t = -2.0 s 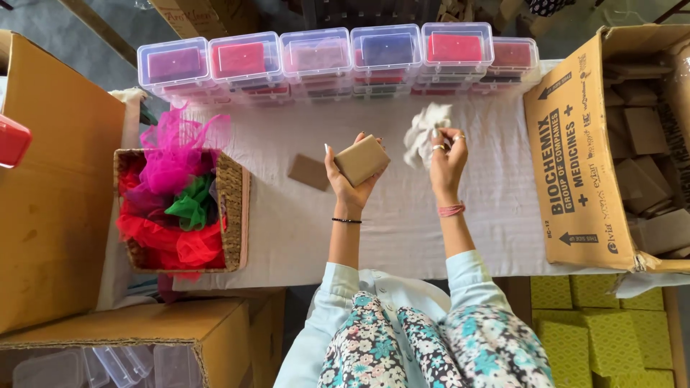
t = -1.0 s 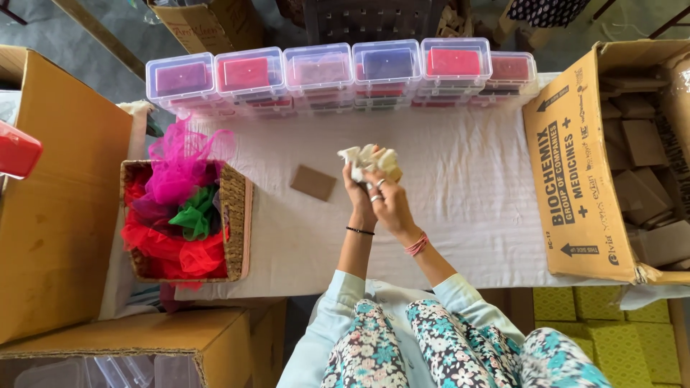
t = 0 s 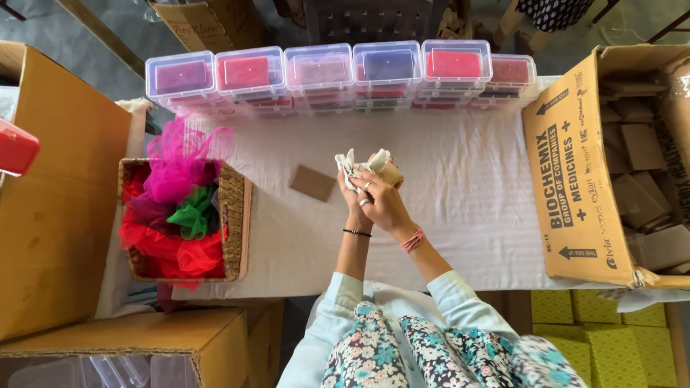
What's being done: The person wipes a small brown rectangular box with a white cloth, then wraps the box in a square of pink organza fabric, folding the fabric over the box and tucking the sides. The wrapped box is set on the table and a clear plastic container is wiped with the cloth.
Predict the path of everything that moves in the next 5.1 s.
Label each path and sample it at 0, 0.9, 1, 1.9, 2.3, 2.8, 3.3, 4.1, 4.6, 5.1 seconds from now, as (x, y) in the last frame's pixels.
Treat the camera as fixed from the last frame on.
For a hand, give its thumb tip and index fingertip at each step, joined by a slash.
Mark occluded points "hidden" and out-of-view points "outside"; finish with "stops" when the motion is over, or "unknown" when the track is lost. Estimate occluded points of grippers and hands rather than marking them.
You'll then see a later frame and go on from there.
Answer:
small brown rectangular box: (382, 175) (368, 176) (366, 176) (374, 177) (388, 176) (383, 173) (379, 173) (386, 163) (389, 166) (373, 174)
white cloth: (362, 167) (367, 164) (373, 155) (378, 150) (368, 155) (368, 156) (402, 146) (383, 154) (366, 159) (389, 149)
left hand: (340, 165)/(377, 152) (336, 166)/(367, 152) (340, 162)/(367, 155) (363, 170)/(368, 167) (354, 161)/(391, 155) (352, 157)/(374, 150) (369, 164)/(374, 157) (367, 161)/(373, 157) (351, 159)/(376, 155) (354, 157)/(373, 155)
right hand: (364, 188)/(355, 177) (367, 194)/(354, 179) (379, 176)/(370, 161) (378, 170)/(376, 157) (375, 175)/(366, 155) (364, 181)/(360, 163) (405, 164)/(404, 147) (386, 183)/(375, 158) (376, 188)/(364, 173) (390, 176)/(381, 160)

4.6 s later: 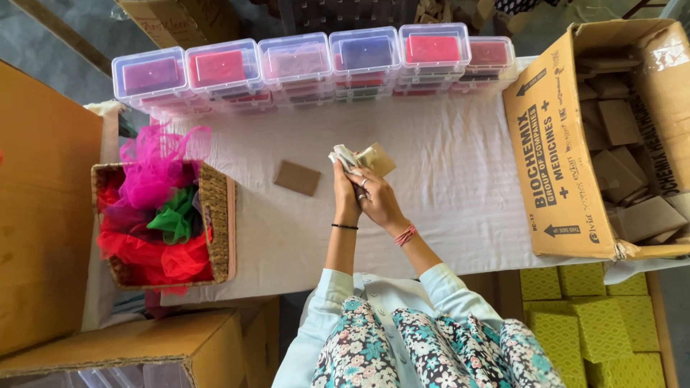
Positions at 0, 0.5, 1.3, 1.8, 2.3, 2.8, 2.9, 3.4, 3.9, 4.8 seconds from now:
small brown rectangular box: (373, 164) (358, 173) (367, 178) (362, 181) (360, 173) (361, 179) (353, 181) (367, 188) (365, 192) (365, 198)
white cloth: (349, 158) (371, 147) (374, 159) (354, 159) (352, 164) (369, 157) (358, 168) (354, 151) (360, 162) (383, 210)
left hand: (334, 159)/(359, 154) (337, 157)/(357, 154) (354, 156)/(342, 156) (348, 160)/(370, 162) (341, 160)/(359, 150) (343, 159)/(362, 152) (331, 162)/(354, 155) (346, 159)/(369, 150) (337, 156)/(377, 157) (342, 175)/(340, 178)
right hand: (360, 187)/(348, 172) (374, 174)/(364, 158) (376, 162)/(376, 162) (362, 175)/(351, 160) (361, 190)/(353, 170) (380, 181)/(374, 160) (368, 194)/(363, 174) (367, 165)/(358, 140) (371, 185)/(361, 171) (384, 195)/(375, 198)

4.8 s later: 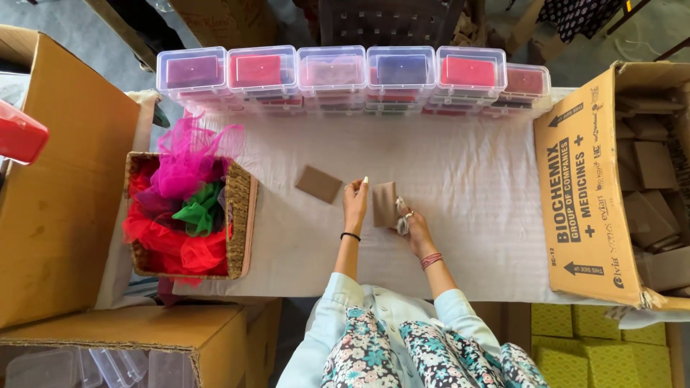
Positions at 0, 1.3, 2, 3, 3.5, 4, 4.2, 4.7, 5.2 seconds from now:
small brown rectangular box: (385, 205) (405, 186) (391, 179) (381, 190) (383, 191) (382, 180) (381, 181) (377, 185) (384, 184)
flat brown rectangular piece: (318, 183) (362, 164) (374, 177) hidden hidden hidden hidden hidden hidden
white cloth: (402, 219) (420, 211) (412, 197) (389, 178) (391, 161) (406, 158) (389, 156) (385, 158) (377, 173)
left hand: (365, 179)/(362, 181) (358, 179)/(361, 153) (371, 158)/(391, 147) (370, 166)/(384, 162) (375, 161)/(390, 162) (366, 155)/(380, 152) (374, 159)/(391, 157) (367, 160)/(389, 157) (362, 157)/(391, 156)
right hand: (405, 204)/(395, 205) (418, 203)/(416, 200) (410, 193)/(405, 188) (399, 197)/(415, 174) (402, 182)/(400, 171) (419, 159)/(423, 151) (382, 182)/(386, 166) (383, 190)/(376, 171) (383, 204)/(374, 188)

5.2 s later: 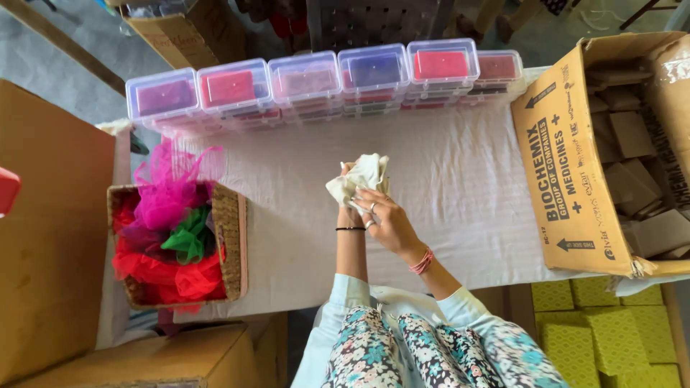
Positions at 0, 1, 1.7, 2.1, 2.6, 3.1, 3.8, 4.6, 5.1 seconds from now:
small brown rectangular box: (368, 189) (381, 185) (374, 183) (366, 193) (364, 191) (368, 190) (370, 193) (362, 191) (358, 190)
white cloth: (359, 180) (403, 159) (448, 159) (378, 176) (363, 180) (367, 181) (379, 170) (356, 188) (364, 190)
left hand: (343, 164)/(372, 160) (345, 167)/(386, 160) (331, 175)/(372, 159) (329, 180)/(376, 164) (331, 172)/(372, 160) (342, 170)/(370, 162) (350, 170)/(380, 165) (326, 175)/(364, 165) (326, 172)/(368, 162)
right hand: (368, 211)/(358, 195) (409, 163)/(407, 153) (480, 153)/(468, 145) (390, 176)/(391, 162) (366, 201)/(365, 182) (375, 202)/(368, 191) (387, 187)/(376, 166) (360, 202)/(344, 185) (370, 206)/(358, 192)

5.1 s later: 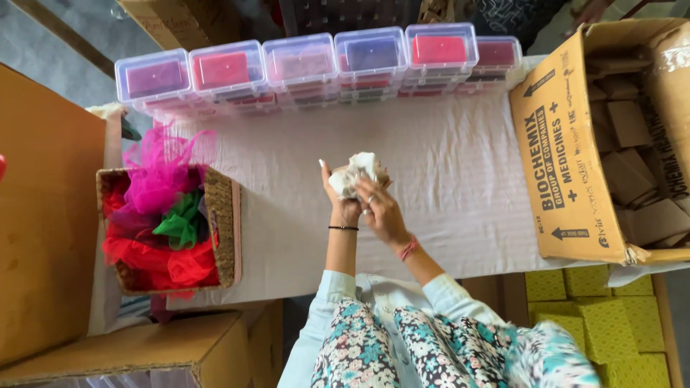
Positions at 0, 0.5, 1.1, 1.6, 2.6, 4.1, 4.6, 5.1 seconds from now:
small brown rectangular box: (354, 180) (360, 181) (368, 189) (354, 187) (379, 191) (377, 196) stops
white cloth: (358, 174) (362, 174) (354, 160) (421, 185) (428, 179) stops
left hand: (322, 162)/(365, 152) (332, 157)/(367, 154) (362, 164)/(379, 163) (327, 167)/(363, 164) (429, 274)/(416, 205) unknown
right hand: (365, 196)/(353, 182) (370, 192)/(362, 175) (382, 172)/(370, 162) (423, 174)/(437, 162) (379, 208)/(382, 177) (337, 239)/(344, 213) (183, 195)/(194, 162) (164, 189)/(163, 175)

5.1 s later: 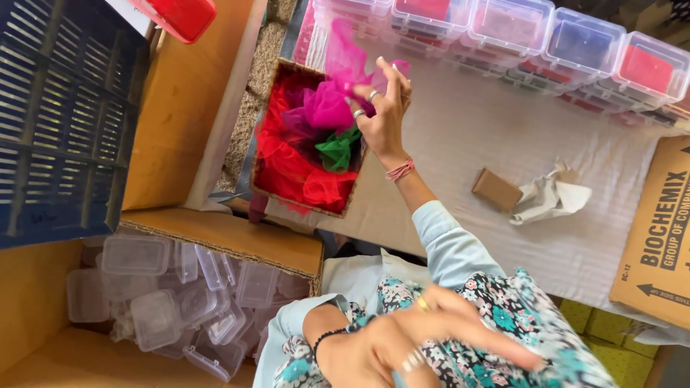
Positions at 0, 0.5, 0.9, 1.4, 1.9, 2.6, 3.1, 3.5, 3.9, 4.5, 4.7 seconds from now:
pink organza square: (343, 88) (359, 116) (395, 163) (471, 243) (487, 260) (511, 249) (540, 245) (534, 252) (514, 256) stops
pink organza square: hidden hidden hidden hidden hidden hidden (439, 190) (432, 247) (386, 219) (318, 164) (318, 164)
left hand: outside (357, 110)/(348, 84) (344, 117)/(336, 101) (331, 126)/(335, 116) (337, 122)/(333, 109) (487, 247)/(490, 245) (421, 167)/(431, 168) (437, 217)/(425, 197) (367, 207)/(366, 209) (323, 202)/(318, 194) (336, 193)/(319, 186)
right hand: (344, 103)/(352, 88) (353, 169)/(361, 160) (452, 182)/(444, 177) (529, 232)/(519, 227) (547, 253)/(539, 249) (563, 231)/(546, 225) (602, 227)/(601, 229) (570, 236)/(568, 238) (538, 247)/(537, 247) (537, 261)/(535, 261) (530, 255)/(528, 254)

